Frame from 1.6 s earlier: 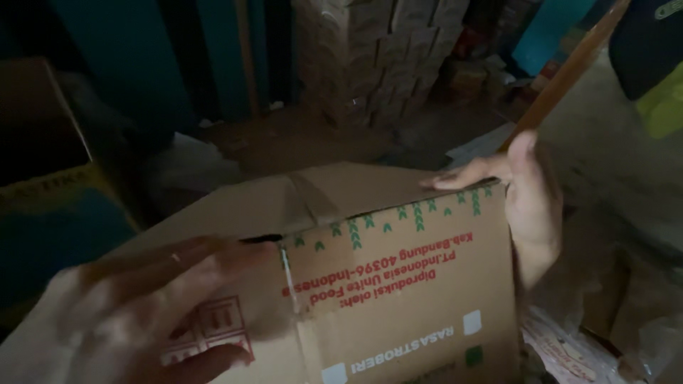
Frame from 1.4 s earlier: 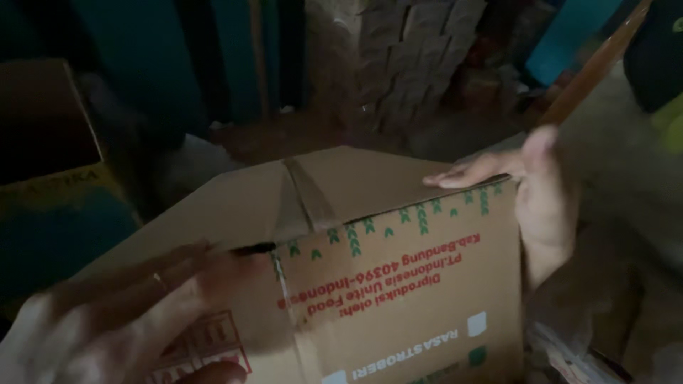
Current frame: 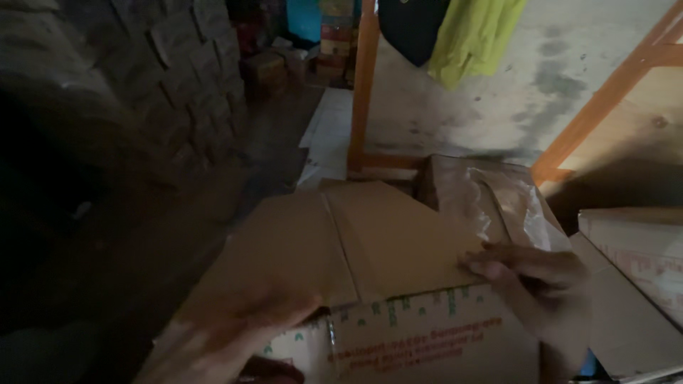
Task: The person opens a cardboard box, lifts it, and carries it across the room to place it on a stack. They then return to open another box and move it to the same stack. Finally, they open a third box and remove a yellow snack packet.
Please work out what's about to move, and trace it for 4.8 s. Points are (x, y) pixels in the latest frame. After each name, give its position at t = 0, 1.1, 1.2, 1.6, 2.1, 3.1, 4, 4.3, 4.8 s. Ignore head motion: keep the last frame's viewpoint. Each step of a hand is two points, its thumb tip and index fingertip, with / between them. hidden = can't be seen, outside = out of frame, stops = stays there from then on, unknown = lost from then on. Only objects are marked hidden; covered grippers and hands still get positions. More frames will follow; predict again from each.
large taped cardboard box: (352, 283) (353, 290) (357, 292) (360, 294) (360, 295) (370, 279) (374, 238) (373, 243) (365, 237)
left hand: (283, 366)/(297, 304) outside outside outside outside outside (364, 339)/(361, 322) (381, 359)/(363, 326) (348, 337)/(351, 324)
right hand: (490, 263)/(476, 255) (493, 374)/(491, 363) (491, 373)/(489, 362) (483, 373)/(476, 363) (539, 341)/(485, 350) outside/(441, 373) (403, 317)/(415, 297) (407, 322)/(416, 302) (397, 319)/(405, 299)

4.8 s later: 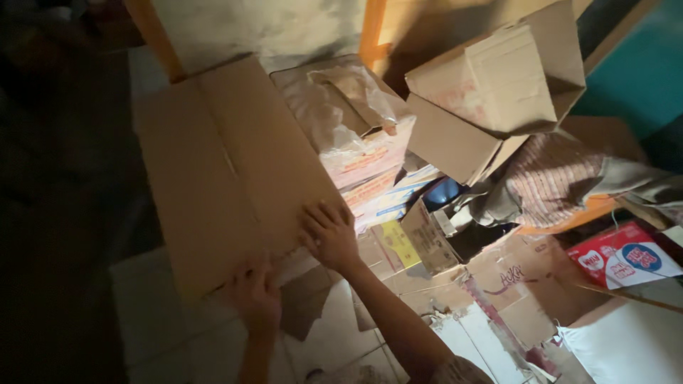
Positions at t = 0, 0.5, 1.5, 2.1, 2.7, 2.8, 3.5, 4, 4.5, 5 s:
left hand: (269, 276)/(265, 264) (275, 284)/(268, 283) (493, 296)/(489, 293) (595, 333)/(623, 327) outside outside outside outside outside outside
right hand: (303, 235)/(302, 214) (318, 265)/(308, 240) (490, 328)/(483, 314) (612, 362)/(611, 353) outside outside outside outside outside outside

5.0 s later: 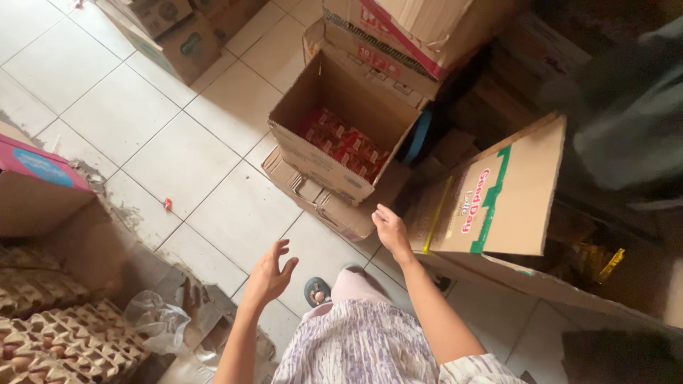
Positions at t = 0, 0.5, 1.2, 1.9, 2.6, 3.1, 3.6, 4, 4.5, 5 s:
small Royco cardboard box: (344, 130) (344, 130) (344, 128) (345, 139) (340, 133) (340, 139) (335, 143) (338, 138) (336, 139) (341, 149)
left hand: (296, 258)/(286, 241) (281, 219)/(269, 200) (304, 139)/(282, 109) (337, 159)/(328, 145) (350, 163)/(338, 157) (331, 185)/(326, 185) (323, 190)/(316, 189) (343, 170)/(355, 150) (331, 186)/(349, 154) (329, 190)/(341, 166)
right hand: (370, 209)/(376, 198) (371, 158)/(393, 154) (345, 151)/(362, 154) (360, 150)/(370, 139) (377, 133)/(391, 110) (363, 162)/(370, 146) (355, 169)/(364, 148) (349, 146)/(356, 144) (348, 177)/(362, 160) (342, 209)/(350, 205)

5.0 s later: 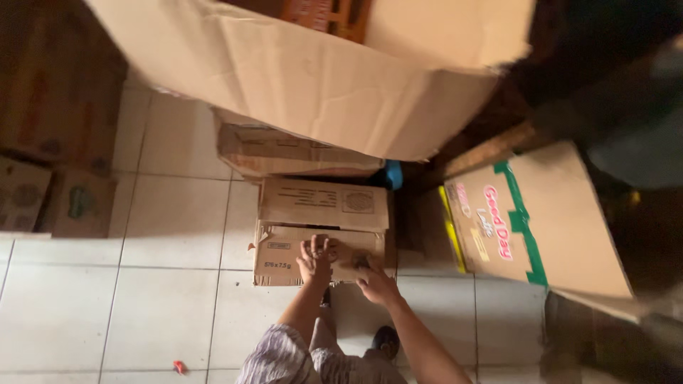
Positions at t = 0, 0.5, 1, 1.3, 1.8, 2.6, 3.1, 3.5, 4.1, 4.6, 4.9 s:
Good Day cardboard box with green tape: (539, 224) (539, 224) (539, 224) (539, 224) (590, 218) (582, 222) (561, 210) (556, 210) (565, 266) (485, 330) (455, 311)
left hand: (333, 269)/(327, 236) (367, 293)/(356, 264) (446, 297)/(439, 268) (532, 275)/(539, 242) (605, 249)/(593, 237) (578, 247)/(578, 200) (548, 236)/(521, 240) (546, 253)/(530, 267) (520, 317)/(503, 330) outside outside
right hand: (359, 280)/(360, 266) (400, 306)/(403, 295) (502, 352)/(503, 339) (561, 343)/(563, 324) outside (676, 218)/outside outside (660, 199)/(676, 209) outside (593, 289)/(617, 297) (561, 259)/(579, 265)

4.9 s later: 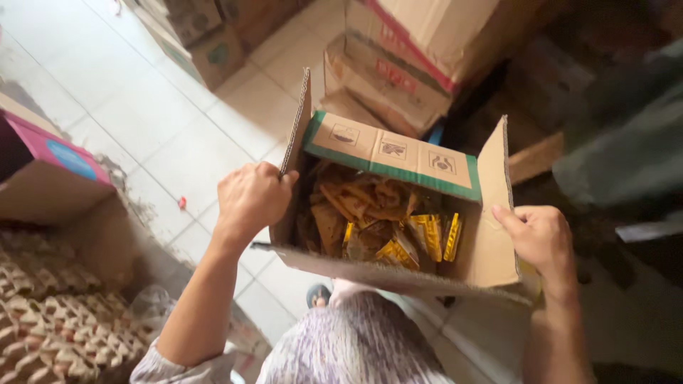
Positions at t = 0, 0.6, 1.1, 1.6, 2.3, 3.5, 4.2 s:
Good Day cardboard box with green tape: (395, 208) (380, 125) (386, 123) (383, 110) (388, 156) (378, 118) (378, 118)
strip of yellow Racik packets: (429, 237) (429, 237) (429, 237) (429, 237) (418, 168) outside outside
left hand: (293, 172)/(276, 190) (305, 58)/(291, 72) (320, 45)/(303, 56) (339, 115)/(337, 75) (307, 191)/(316, 171) (362, 111)/(373, 60) (404, 7)/(410, 7)
right hand: (500, 209)/(514, 232) (458, 141)/(465, 168) (459, 143)/(467, 166) (382, 123)/(393, 125) (379, 190)/(381, 173) (401, 9)/outside (586, 52)/outside

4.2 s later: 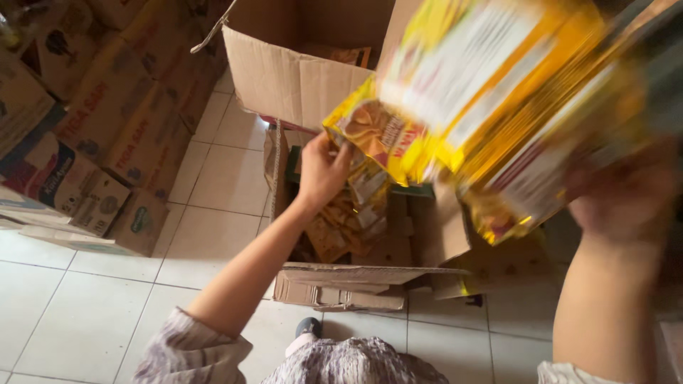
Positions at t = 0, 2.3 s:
strip of yellow Racik packets: (475, 107) (327, 134)
left hand: (350, 140)/(352, 135) outside
right hand: (581, 168)/(593, 112) (388, 200)/(378, 189)

